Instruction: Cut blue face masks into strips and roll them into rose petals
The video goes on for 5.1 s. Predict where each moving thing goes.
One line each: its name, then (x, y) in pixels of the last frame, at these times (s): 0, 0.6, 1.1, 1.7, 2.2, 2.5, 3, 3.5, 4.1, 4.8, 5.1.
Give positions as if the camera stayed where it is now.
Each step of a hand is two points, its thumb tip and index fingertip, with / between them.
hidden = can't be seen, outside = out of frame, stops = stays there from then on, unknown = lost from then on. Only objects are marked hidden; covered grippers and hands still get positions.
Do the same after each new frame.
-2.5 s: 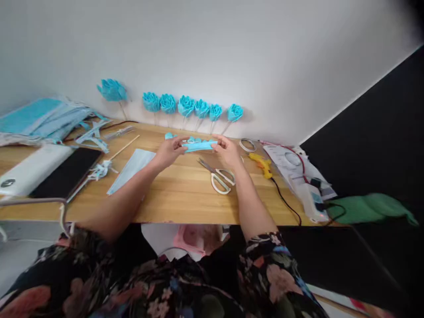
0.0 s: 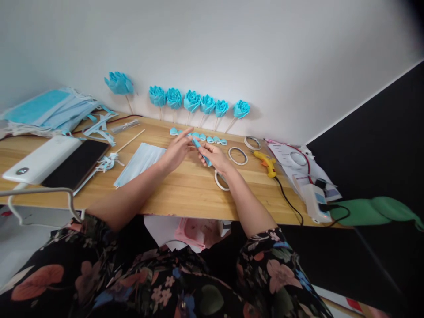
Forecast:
blue face mask piece: (202, 151) (190, 142) (192, 148) (195, 141) (199, 142) (199, 143) (196, 144) (193, 151) (202, 152) (203, 155) (198, 156)
left hand: (195, 137)/(197, 131) (185, 125)/(189, 132) (191, 132)/(193, 137) (193, 133)/(192, 142) (196, 137)/(190, 146) (193, 134)/(188, 143) (198, 139)/(195, 145) (196, 137)/(194, 139) (207, 149)/(202, 153) (207, 156)/(201, 157) (202, 144)/(198, 146)
right hand: (197, 147)/(199, 152) (192, 147)/(191, 158) (193, 152)/(195, 147) (198, 143)/(203, 141) (196, 148)/(203, 137) (203, 144)/(204, 137) (199, 138)/(202, 141) (197, 142)/(200, 147) (210, 135)/(209, 141) (211, 134)/(213, 148) (203, 138)/(205, 148)

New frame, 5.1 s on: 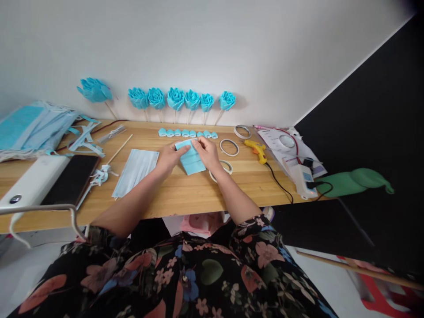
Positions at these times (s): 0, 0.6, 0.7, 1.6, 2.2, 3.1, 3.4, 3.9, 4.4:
blue face mask piece: (190, 157) (171, 142) (172, 143) (190, 145) (187, 144) (189, 144) stops
left hand: (192, 146)/(189, 147) (167, 129)/(166, 132) (169, 130)/(167, 133) (181, 137)/(179, 141) (177, 134)/(172, 140) (172, 139)/(173, 141) (176, 136)/(176, 141) (176, 139)/(177, 139) (177, 137)/(176, 136)
right hand: (191, 140)/(195, 148) (181, 153)/(190, 158) (180, 155)/(188, 158) (198, 140)/(202, 141) (199, 137)/(205, 144) (206, 138)/(203, 141) (201, 138)/(200, 138) (202, 139)/(203, 142) (205, 138)/(203, 136)

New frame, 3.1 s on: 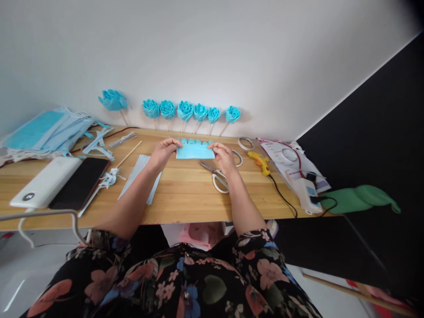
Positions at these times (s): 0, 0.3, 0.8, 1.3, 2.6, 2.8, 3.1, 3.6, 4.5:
blue face mask piece: (195, 151) (195, 151) (195, 151) (197, 148) (193, 160) (197, 158) (190, 151) (190, 152) (203, 157)
left hand: (180, 145)/(181, 147) (184, 143)/(183, 147) (183, 146)/(184, 146) (185, 143)/(183, 142) (194, 152)/(196, 150) (195, 157)/(197, 159) (190, 145)/(188, 150) (190, 145)/(187, 150) (204, 161)/(196, 168)
right hand: (212, 146)/(209, 149) (207, 145)/(205, 146) (207, 147)/(209, 150) (211, 146)/(208, 144) (202, 151)/(199, 152) (201, 150)/(198, 151) (194, 154)/(192, 154) (191, 156)/(195, 162) (206, 144)/(207, 151)

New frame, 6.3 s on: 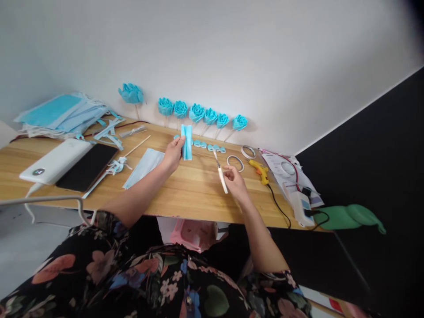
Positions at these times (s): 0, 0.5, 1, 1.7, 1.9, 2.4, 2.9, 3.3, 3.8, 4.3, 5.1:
blue face mask piece: (187, 142) (189, 144) (200, 157) (209, 163) (210, 162) (196, 152) (185, 143) (188, 144) (189, 145) (196, 151) (199, 149)
white-handled scissors: (221, 173) (215, 169) (228, 143) (230, 144) (232, 145) (218, 150) (209, 158) (205, 183) (205, 181) (207, 177) (216, 177)
left hand: (186, 134)/(184, 144) (190, 135)/(189, 143) (204, 149)/(197, 156) (210, 169)/(201, 172) (210, 169)/(204, 169) (204, 152)/(199, 153) (188, 136)/(187, 141) (188, 136)/(188, 141) (190, 137)/(190, 143) (200, 144)/(197, 151) (208, 163)/(209, 152)
right hand: (217, 174)/(220, 167) (212, 172)/(208, 163) (217, 147)/(218, 144) (215, 148)/(218, 141) (217, 147)/(220, 139) (203, 152)/(208, 145) (214, 157)/(200, 160) (211, 181)/(196, 182) (211, 181)/(197, 182) (209, 177)/(197, 178) (215, 177)/(203, 175)

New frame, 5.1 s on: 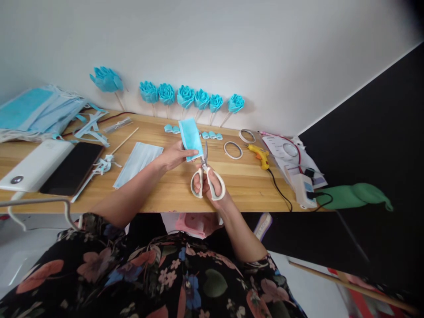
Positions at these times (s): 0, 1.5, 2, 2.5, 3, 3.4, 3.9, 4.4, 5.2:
blue face mask piece: (191, 139) (188, 139) (192, 147) (193, 144) (190, 144) (191, 142) (192, 149) stops
left hand: (202, 153)/(202, 141) (198, 155)/(204, 134) (201, 164)/(211, 146) (201, 159)/(208, 148) (198, 145)/(195, 146) (197, 143)/(194, 144) (196, 141)/(196, 143) (194, 138)/(195, 142) (199, 150)/(198, 146)
right hand: (209, 168)/(197, 167) (212, 173)/(192, 172) (215, 171)/(199, 177) (211, 171)/(200, 171) (210, 172)/(196, 170) (208, 174)/(198, 171) stops

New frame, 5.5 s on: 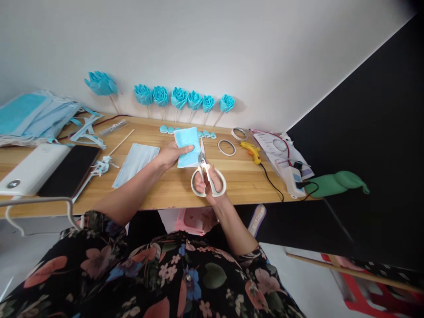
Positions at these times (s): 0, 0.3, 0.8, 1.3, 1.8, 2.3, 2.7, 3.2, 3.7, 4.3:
blue face mask piece: (188, 147) (187, 145) (187, 149) (185, 149) (188, 153) (187, 151) (186, 153) (186, 153) (189, 159) (188, 158)

